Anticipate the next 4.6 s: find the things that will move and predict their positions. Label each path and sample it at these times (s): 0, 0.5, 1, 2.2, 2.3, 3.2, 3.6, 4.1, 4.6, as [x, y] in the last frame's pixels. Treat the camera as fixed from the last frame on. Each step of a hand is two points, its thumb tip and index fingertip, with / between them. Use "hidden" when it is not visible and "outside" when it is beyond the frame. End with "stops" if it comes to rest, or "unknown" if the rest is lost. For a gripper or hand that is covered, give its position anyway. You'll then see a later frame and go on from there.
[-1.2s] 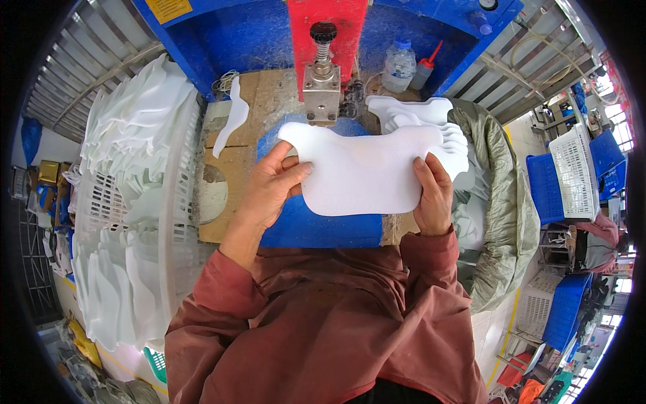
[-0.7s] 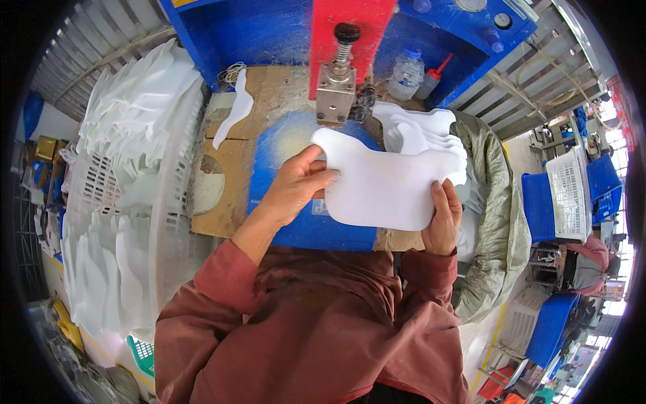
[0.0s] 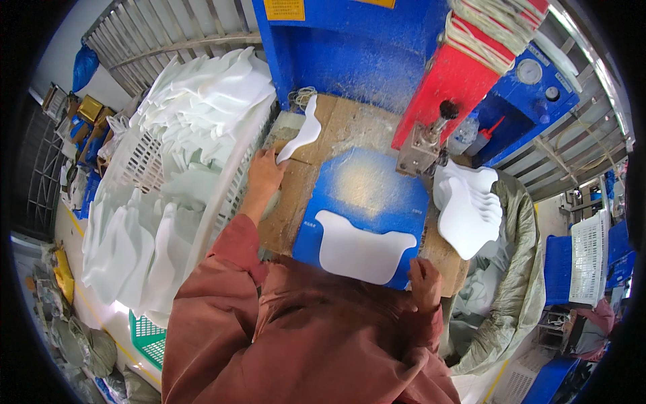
narrow curved white foam strip: [307, 130] [309, 132] [355, 236] [362, 237] [361, 236] [360, 236] [357, 236] [367, 242] [364, 240]
left hand: [282, 161]/[275, 152] [278, 148]/[274, 140] [308, 239]/[311, 223] [320, 217]/[320, 207] [320, 217]/[319, 208] [319, 216]/[316, 211] [337, 226]/[344, 218] [341, 230]/[344, 223] [341, 234]/[344, 224]
right hand: [415, 262]/[413, 261] [404, 263]/[406, 256] [364, 267]/[367, 236] [355, 258]/[352, 235] [354, 257]/[351, 234] [352, 252]/[353, 233] [351, 251]/[352, 232] [399, 246]/[399, 238] [397, 239]/[396, 233]

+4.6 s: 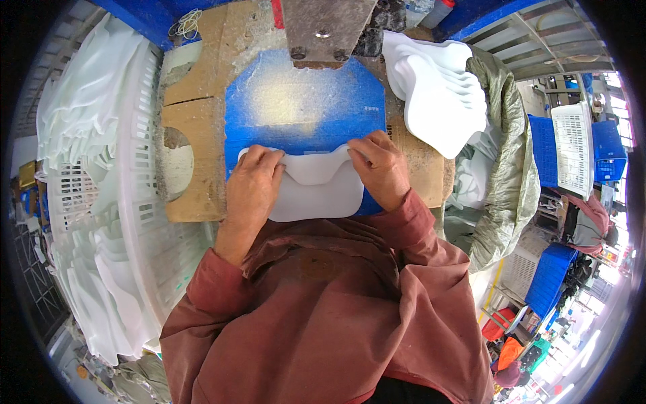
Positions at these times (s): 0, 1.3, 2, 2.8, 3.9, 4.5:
wide white fabric shoe panel: [311, 189] [311, 189] [311, 189] [311, 189] [296, 210] [208, 244]
narrow curved white foam strip: [311, 168] [306, 167] [307, 167] [318, 156] [301, 208] [218, 242]
left hand: [280, 167]/[279, 154] [336, 179]/[339, 156] [335, 180]/[339, 158] [343, 154]/[341, 146] [271, 219]/[270, 200] [139, 244]/[138, 190]
right hand: [354, 152]/[351, 144] [374, 156]/[375, 153] [369, 148]/[377, 144] [368, 139]/[368, 133] [351, 207]/[342, 185] [288, 224]/[275, 199]

